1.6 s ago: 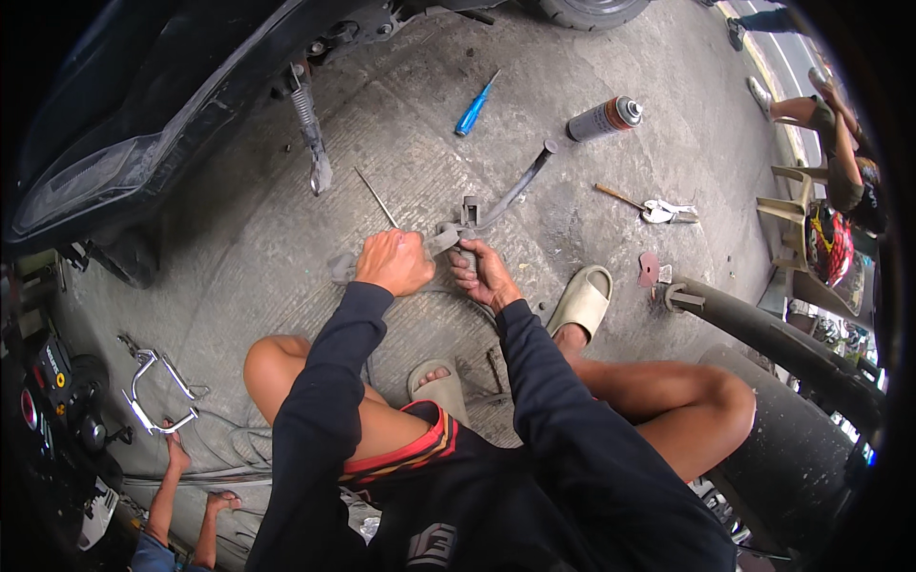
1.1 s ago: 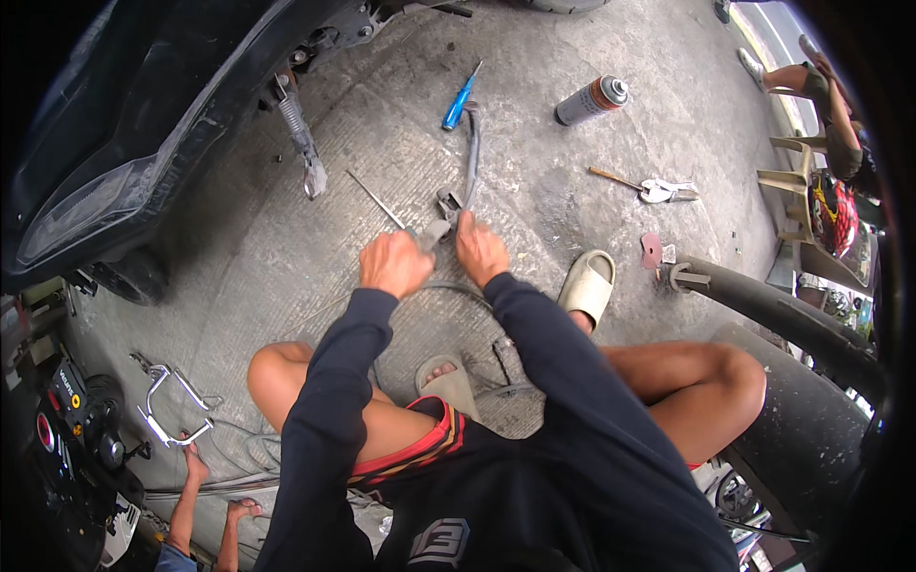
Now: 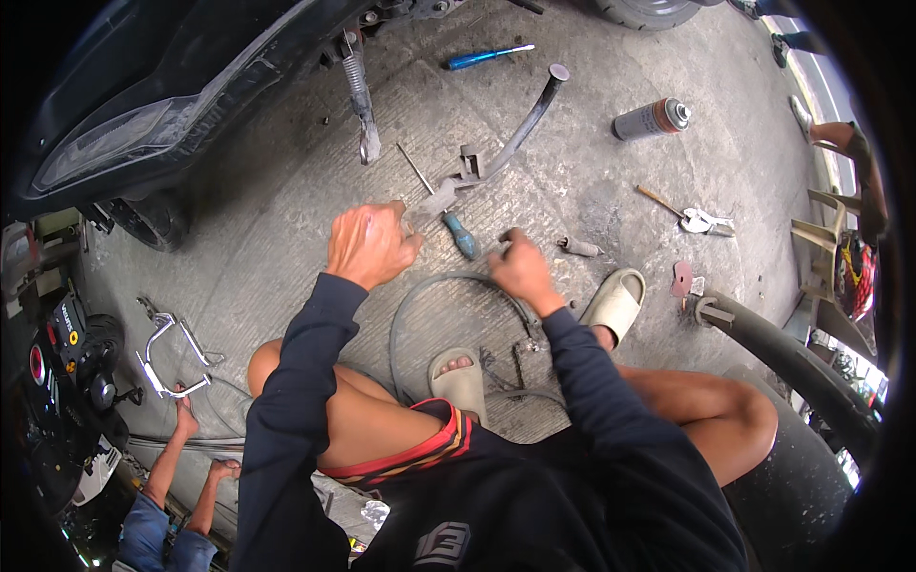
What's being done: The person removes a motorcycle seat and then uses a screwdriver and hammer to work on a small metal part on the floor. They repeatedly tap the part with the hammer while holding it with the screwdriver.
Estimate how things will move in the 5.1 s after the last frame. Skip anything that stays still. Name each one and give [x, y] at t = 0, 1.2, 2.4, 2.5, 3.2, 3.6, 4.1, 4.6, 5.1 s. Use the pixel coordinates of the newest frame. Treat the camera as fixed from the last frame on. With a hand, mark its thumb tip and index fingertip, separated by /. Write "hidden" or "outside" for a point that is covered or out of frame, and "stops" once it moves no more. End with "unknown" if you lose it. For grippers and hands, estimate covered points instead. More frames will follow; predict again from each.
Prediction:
curved gray metal motorcycle stand: [469, 177] [494, 219] [497, 224] [494, 225] [495, 202] [520, 207] [527, 194] [522, 184] [527, 182]
long green-handled screwdriver: [439, 204] [528, 256] [535, 255] [533, 255] [558, 296] [531, 283] stops
gray and orange spray can: [651, 120] [651, 120] [651, 120] [651, 120] [651, 120] [651, 117] [560, 240] [546, 243] [544, 244]
left hand: [412, 240]/[392, 229] [451, 244]/[430, 223] [454, 258]/[437, 242] [452, 264]/[435, 247] [454, 239]/[426, 219] [473, 220]/[441, 195] [491, 200]/[451, 188] [492, 201]/[466, 181] [492, 205]/[472, 185]
right hand: [494, 252]/[512, 229] [561, 298]/[560, 262] [549, 289]/[543, 259] [550, 288]/[544, 260] [595, 284]/[632, 244] [641, 111]/[698, 103] [559, 211]/[574, 172] [530, 215]/[540, 178] [527, 217]/[540, 181]

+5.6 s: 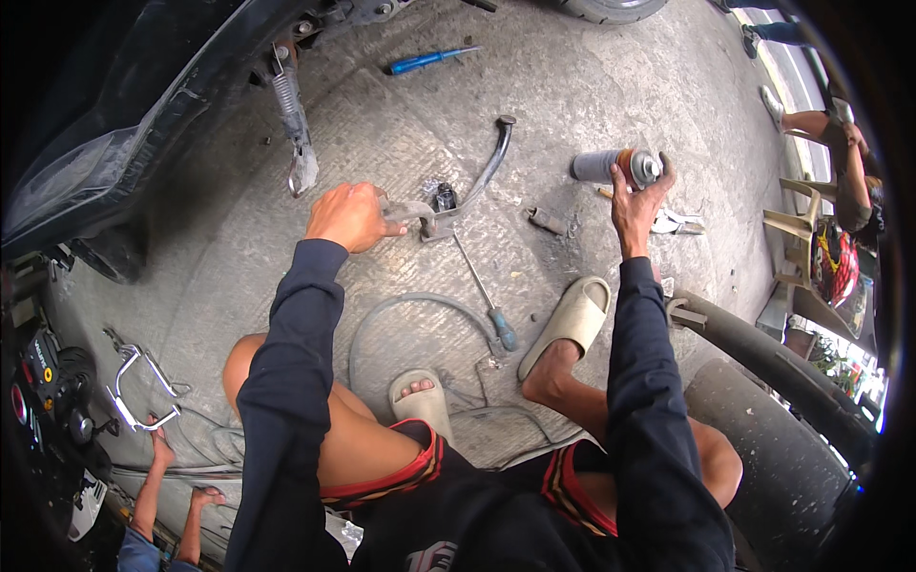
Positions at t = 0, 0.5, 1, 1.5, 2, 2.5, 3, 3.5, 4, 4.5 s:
curved gray metal motorcycle stand: [454, 213] [443, 214] [447, 218] [438, 217] stops
long green-handled screwdriver: [487, 297] [482, 287] [496, 281] [464, 253] [468, 248] [470, 242] [451, 235] [462, 217] [484, 236] [477, 232]
left hand: [402, 233]/[374, 199] [389, 224]/[369, 187] [403, 238]/[392, 209] [399, 237]/[385, 211] [397, 241]/[384, 213] [398, 243]/[385, 216] [390, 247]/[374, 220] [391, 252]/[379, 224] [396, 250]/[381, 226] [398, 249]/[384, 229]
right hand: [614, 166]/[664, 155] [482, 307]/[503, 287] [504, 309]/[509, 274] [490, 288]/[485, 252] [492, 276]/[488, 250] [492, 269]/[487, 253] [461, 255]/[458, 239] [481, 248]/[471, 228] [491, 252]/[482, 235] [489, 257]/[485, 235]

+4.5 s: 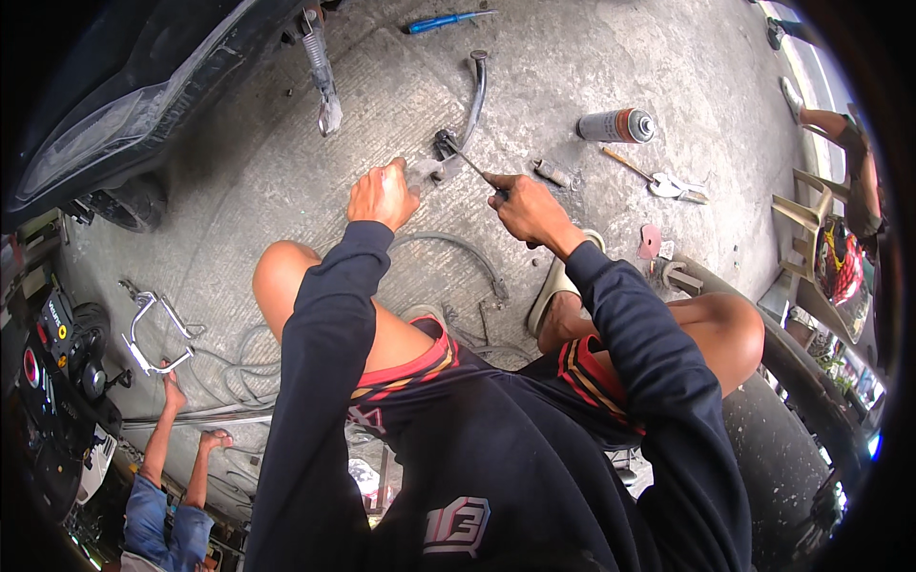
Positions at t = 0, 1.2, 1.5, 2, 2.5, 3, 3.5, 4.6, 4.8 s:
left hand: [411, 189]/[399, 171] [415, 185]/[407, 164] [432, 182]/[425, 175] [431, 183]/[423, 178] [426, 184]/[420, 178] [422, 191]/[412, 177] [410, 183]/[399, 170] [404, 181]/[390, 161] [405, 182]/[387, 161]
right hand: [494, 199]/[491, 180] [480, 193]/[471, 180] [498, 215]/[495, 186] [497, 217]/[492, 189] [502, 216]/[494, 186] [486, 208]/[481, 182] [491, 204]/[486, 188] [489, 180]/[481, 175] [485, 179]/[481, 186]

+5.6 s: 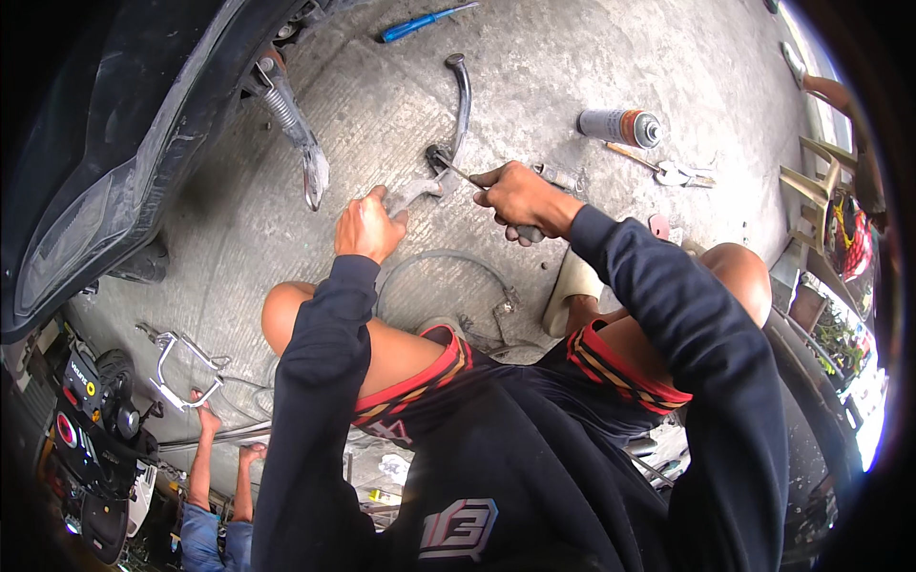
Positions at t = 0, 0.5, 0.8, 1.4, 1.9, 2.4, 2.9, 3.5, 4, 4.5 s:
long green-handled screwdriver: [479, 186] [487, 193] [486, 192] [482, 191] [490, 205] [486, 196] [483, 193] [478, 195] [495, 205] [487, 207]
left hand: [398, 215]/[380, 193] [409, 214]/[389, 196] [415, 213]/[389, 192] [412, 220]/[390, 200] [414, 214]/[399, 203] [429, 215]/[412, 203] [424, 220]/[412, 211] [428, 226]/[410, 210] [424, 219]/[412, 209] [430, 217]/[418, 208]
right hand: [477, 202]/[470, 188] [493, 205]/[484, 189] [492, 206]/[484, 191] [490, 211]/[485, 202] [489, 223]/[480, 198] [497, 223]/[487, 194] [496, 222]/[487, 195] [491, 224]/[485, 200] [502, 226]/[498, 191] [509, 247]/[497, 210]

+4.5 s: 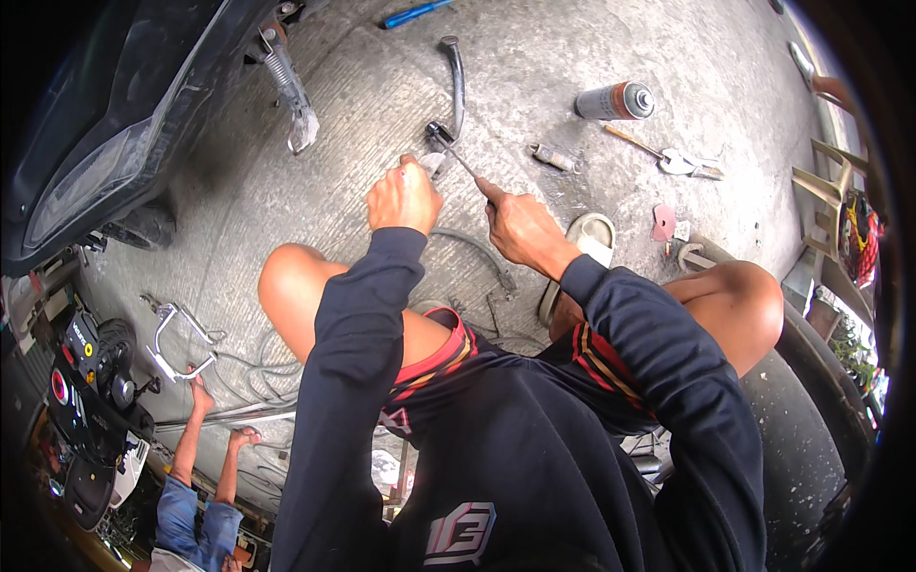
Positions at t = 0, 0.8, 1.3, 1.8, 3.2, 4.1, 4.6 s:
long green-handled screwdriver: [477, 177] [468, 176] [463, 178] [470, 176] [457, 179] [474, 179] [472, 170]
right hand: [498, 219]/[487, 182] [481, 218]/[476, 182] [476, 222]/[474, 183] [486, 212]/[478, 181] [469, 219]/[472, 188] [490, 207]/[485, 184] [486, 194]/[485, 181]

